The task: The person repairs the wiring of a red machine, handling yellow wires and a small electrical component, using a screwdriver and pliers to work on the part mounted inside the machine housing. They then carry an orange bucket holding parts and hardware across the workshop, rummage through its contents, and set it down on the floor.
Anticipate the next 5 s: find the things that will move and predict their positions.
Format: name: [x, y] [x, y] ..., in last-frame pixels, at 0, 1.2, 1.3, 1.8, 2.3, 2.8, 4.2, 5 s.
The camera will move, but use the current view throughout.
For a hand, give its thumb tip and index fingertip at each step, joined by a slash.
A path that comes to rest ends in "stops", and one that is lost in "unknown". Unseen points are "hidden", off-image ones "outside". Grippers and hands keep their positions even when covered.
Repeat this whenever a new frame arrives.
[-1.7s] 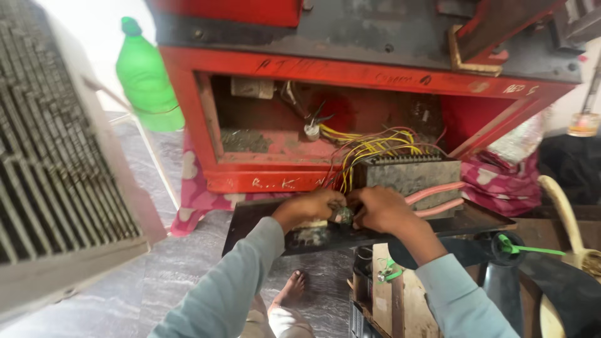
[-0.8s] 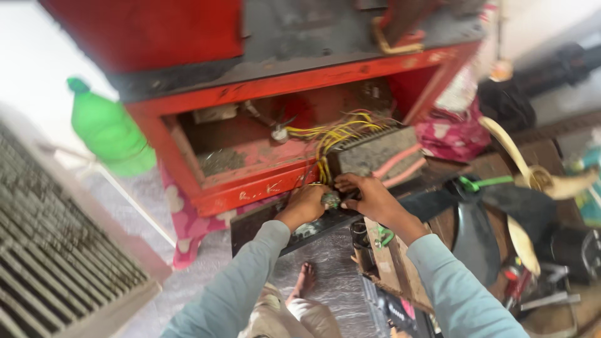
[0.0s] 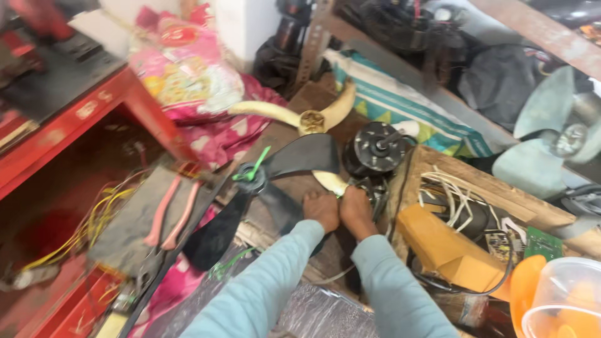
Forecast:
red-handled screwdriver: hidden [358, 221] [361, 210] [369, 148] outside outside outside outside
black cylindrical electrical switch: hidden [279, 173] [265, 174] [202, 175] [133, 206] [127, 201] [122, 211] [115, 212]
left hand: [337, 209]/[335, 202] [283, 186]/[284, 167] [270, 187]/[270, 166] [211, 181]/[203, 167] [148, 207]/[133, 192] [140, 202]/[119, 191] [134, 212]/[111, 203] [128, 215]/[108, 204]
right hand: [343, 190]/[346, 191] [344, 200]/[357, 185] [349, 186]/[360, 172] [376, 134]/[387, 118] [90, 149]/[80, 122] [71, 160]/[47, 134] [108, 189]/[80, 168] [112, 197]/[66, 204]

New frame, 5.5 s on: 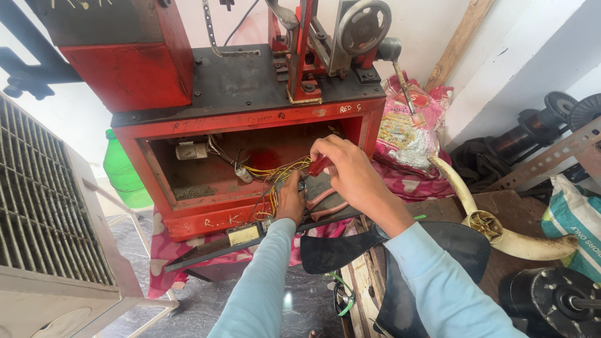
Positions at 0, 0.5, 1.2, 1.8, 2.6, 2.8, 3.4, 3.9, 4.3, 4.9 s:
right hand: [335, 173]/[318, 157] [314, 175]/[317, 152] [301, 166]/[304, 139] [304, 159]/[315, 151] [311, 162]/[317, 156] [311, 162]/[317, 147] [316, 162]/[321, 153] [313, 151]/[322, 143] [309, 159]/[316, 153] [309, 153]/[322, 144]

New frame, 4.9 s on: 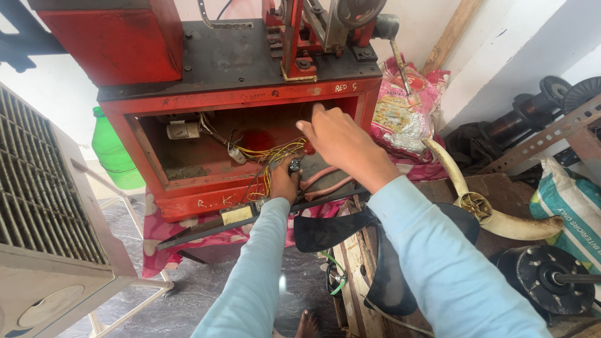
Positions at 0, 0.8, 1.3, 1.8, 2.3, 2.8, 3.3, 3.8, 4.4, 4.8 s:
right hand: [301, 132]/[315, 123] [297, 143]/[299, 134] [302, 142]/[302, 138] [296, 147]/[294, 132] [302, 135]/[313, 128] [307, 148]/[302, 141] [301, 139]/[314, 129] [299, 141]/[300, 135] [307, 132]/[316, 122] [304, 143]/[309, 132]

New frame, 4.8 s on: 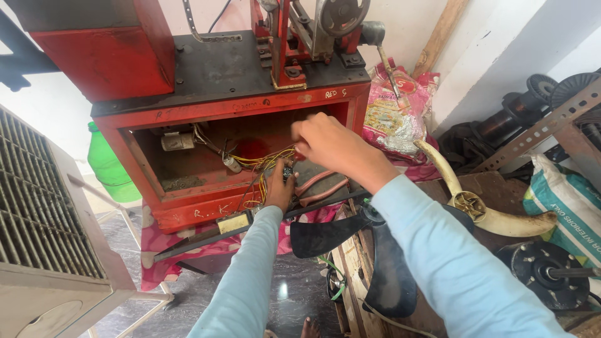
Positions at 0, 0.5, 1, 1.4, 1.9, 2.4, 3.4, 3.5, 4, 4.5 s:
red-handled screwdriver: [299, 157] [298, 156] [294, 157] [309, 146] [327, 139] [312, 178] [346, 192] stops
black cylindrical electrical switch: [287, 173] [286, 172] [290, 173] [290, 172] [290, 177] [273, 171] [298, 178] stops
left hand: [296, 174]/[289, 165] [297, 172]/[290, 166] [299, 175]/[293, 166] [298, 175]/[293, 166] [300, 175]/[294, 171] [281, 167]/[277, 164] [286, 171]/[286, 171] [286, 173]/[288, 172] [290, 173]/[286, 176] [287, 172]/[285, 178]
right hand: [296, 150]/[300, 139] [296, 153]/[304, 134] [293, 154]/[294, 143] [318, 140]/[313, 133] [345, 140]/[346, 136] [328, 192]/[326, 172] [295, 187]/[297, 174] [298, 184]/[299, 169] [301, 183]/[304, 168] [302, 183]/[303, 168]

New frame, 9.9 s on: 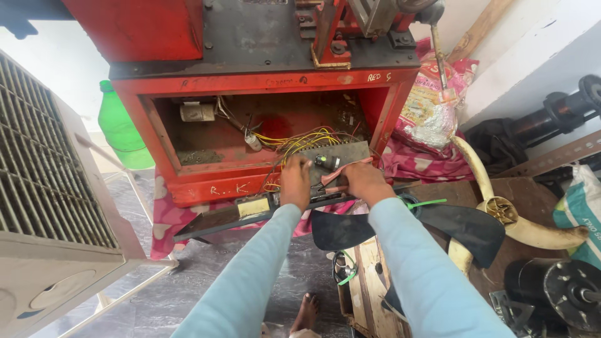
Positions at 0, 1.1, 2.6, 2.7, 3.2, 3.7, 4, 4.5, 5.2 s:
red-handled screwdriver: [342, 189] [293, 178] stops
left hand: [308, 162]/[304, 162] [285, 188]/[289, 184] [282, 192]/[285, 188] stops
right hand: [346, 191]/[347, 181] [302, 182]/[300, 175] [301, 182]/[302, 178] stops

